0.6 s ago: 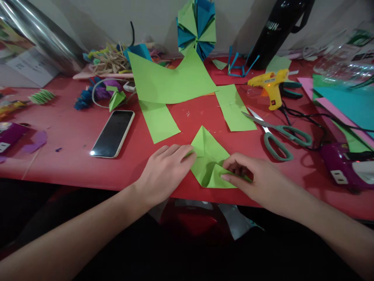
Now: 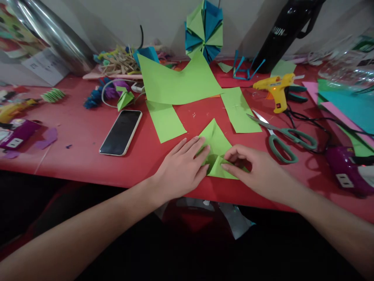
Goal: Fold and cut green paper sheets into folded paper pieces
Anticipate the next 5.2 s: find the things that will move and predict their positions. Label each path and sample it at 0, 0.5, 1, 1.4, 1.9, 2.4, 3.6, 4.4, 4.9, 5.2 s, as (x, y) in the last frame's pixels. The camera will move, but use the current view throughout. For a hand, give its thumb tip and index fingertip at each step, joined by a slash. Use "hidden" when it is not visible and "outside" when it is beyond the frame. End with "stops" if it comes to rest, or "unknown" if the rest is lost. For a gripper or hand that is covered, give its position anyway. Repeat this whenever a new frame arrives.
left hand: (207, 165)/(210, 149) (212, 171)/(210, 149) (212, 171)/(208, 145) (211, 173)/(209, 145) (212, 174)/(208, 146) (211, 173)/(208, 145) (211, 170)/(208, 146) (210, 170)/(208, 144) (212, 172)/(208, 145) (211, 173)/(208, 145)
right hand: (222, 165)/(225, 164) (217, 163)/(224, 165) (218, 164)/(227, 165) (218, 165)/(227, 165) (222, 169)/(230, 166) (230, 173)/(231, 169) (217, 199)/(213, 172) (237, 223)/(237, 185) (266, 214)/(264, 179) (219, 217)/(219, 177)

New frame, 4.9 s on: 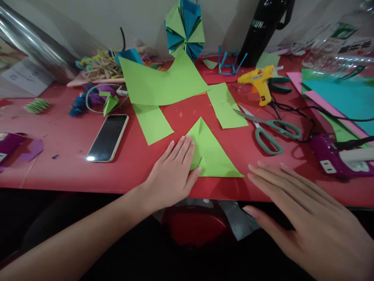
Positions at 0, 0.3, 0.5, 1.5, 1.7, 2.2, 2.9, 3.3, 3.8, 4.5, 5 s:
folded green origami paper: (206, 153) (204, 152) (203, 152) (203, 153) (205, 153) (205, 153) (201, 152) (199, 153) (199, 161) (194, 163) (193, 165)
left hand: (200, 171)/(195, 144) (198, 172)/(195, 144) (196, 174)/(195, 145) (196, 173)/(194, 144) (197, 173)/(196, 145) (195, 175)/(198, 149) (185, 155)/(191, 145) (185, 151)/(191, 142) (187, 166)/(195, 146) (182, 172)/(181, 172) (178, 162)/(180, 158)
right hand: (252, 208)/(248, 174) (208, 215)/(206, 176) (209, 214)/(205, 177) (212, 213)/(209, 177) (225, 211)/(223, 175) (223, 195)/(221, 175) (200, 219)/(198, 176) (200, 219)/(194, 176) (211, 170)/(199, 156) (212, 160)/(206, 150) (207, 163)/(208, 150)

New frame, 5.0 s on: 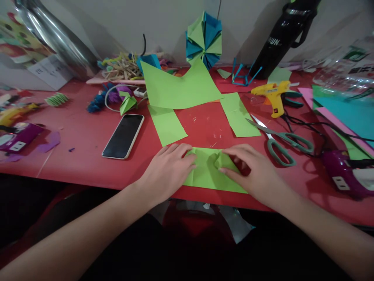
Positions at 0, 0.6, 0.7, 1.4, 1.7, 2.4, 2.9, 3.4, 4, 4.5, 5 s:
left hand: (193, 165)/(194, 160) (205, 193)/(209, 171) (206, 194)/(209, 171) (208, 194)/(210, 171) (209, 194)/(212, 171) (220, 193)/(215, 166) (220, 195)/(214, 165) (220, 195)/(214, 165) (219, 196)/(214, 165) (224, 200)/(214, 165) (223, 200)/(214, 165)
right hand: (221, 168)/(222, 155) (223, 182)/(217, 162) (224, 183)/(218, 161) unknown

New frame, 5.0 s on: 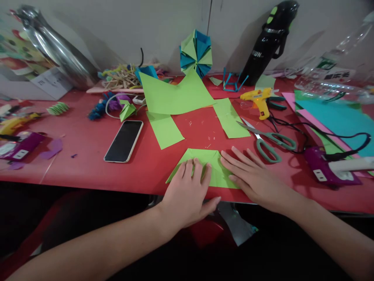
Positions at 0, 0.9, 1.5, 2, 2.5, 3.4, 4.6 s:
folded green origami paper: (206, 164) (199, 161) (201, 158) (204, 165) (213, 168) (200, 141) (195, 139)
right hand: (230, 178)/(218, 160) (166, 204)/(167, 193) (174, 186)/(164, 181) (208, 151)/(200, 144) (228, 162)/(216, 155) (202, 168)/(203, 158) (217, 152)/(224, 143)

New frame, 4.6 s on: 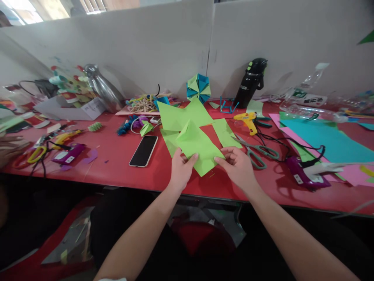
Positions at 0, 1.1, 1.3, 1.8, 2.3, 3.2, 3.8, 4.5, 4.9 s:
folded green origami paper: (199, 148) (202, 146) (201, 146) (205, 145) (206, 147) (203, 147) (206, 147) (213, 153) (215, 151)
left hand: (199, 153)/(192, 146) (201, 154)/(198, 149) (200, 153)/(198, 149) (204, 157)/(203, 155) (203, 158)/(201, 151) (195, 153)/(194, 149) (197, 155)/(197, 151) (203, 158)/(203, 153) (205, 161)/(205, 153)
right hand: (215, 158)/(221, 152) (214, 164)/(212, 142) (212, 170)/(207, 148) (215, 166)/(209, 155) (224, 154)/(224, 148) (221, 167)/(217, 160) (225, 160)/(220, 156) (223, 165)/(217, 158) (221, 166)/(218, 161)

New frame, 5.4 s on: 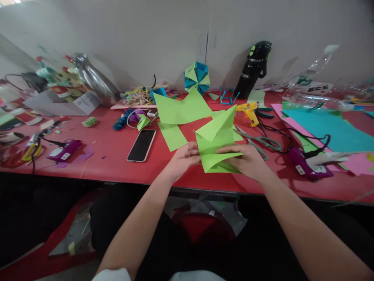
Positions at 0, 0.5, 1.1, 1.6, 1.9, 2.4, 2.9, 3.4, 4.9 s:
folded green origami paper: (217, 142) (219, 141) (218, 141) (217, 147) (217, 145) (217, 149) (215, 152) (218, 179) (206, 147)
left hand: (204, 157)/(205, 145) (208, 158)/(207, 147) (210, 158)/(211, 149) (211, 164)/(212, 152) (211, 153)/(215, 153) (217, 159)/(217, 154) (217, 160)/(215, 149) (206, 160)/(208, 150) (191, 142)/(190, 144)
right hand: (220, 158)/(217, 154) (221, 153)/(221, 153) (220, 151)/(228, 145) (224, 145)/(227, 152) (224, 144)/(231, 156) (226, 143)/(226, 151) (224, 145)/(223, 152) (215, 165)/(217, 171) (220, 161)/(223, 129)

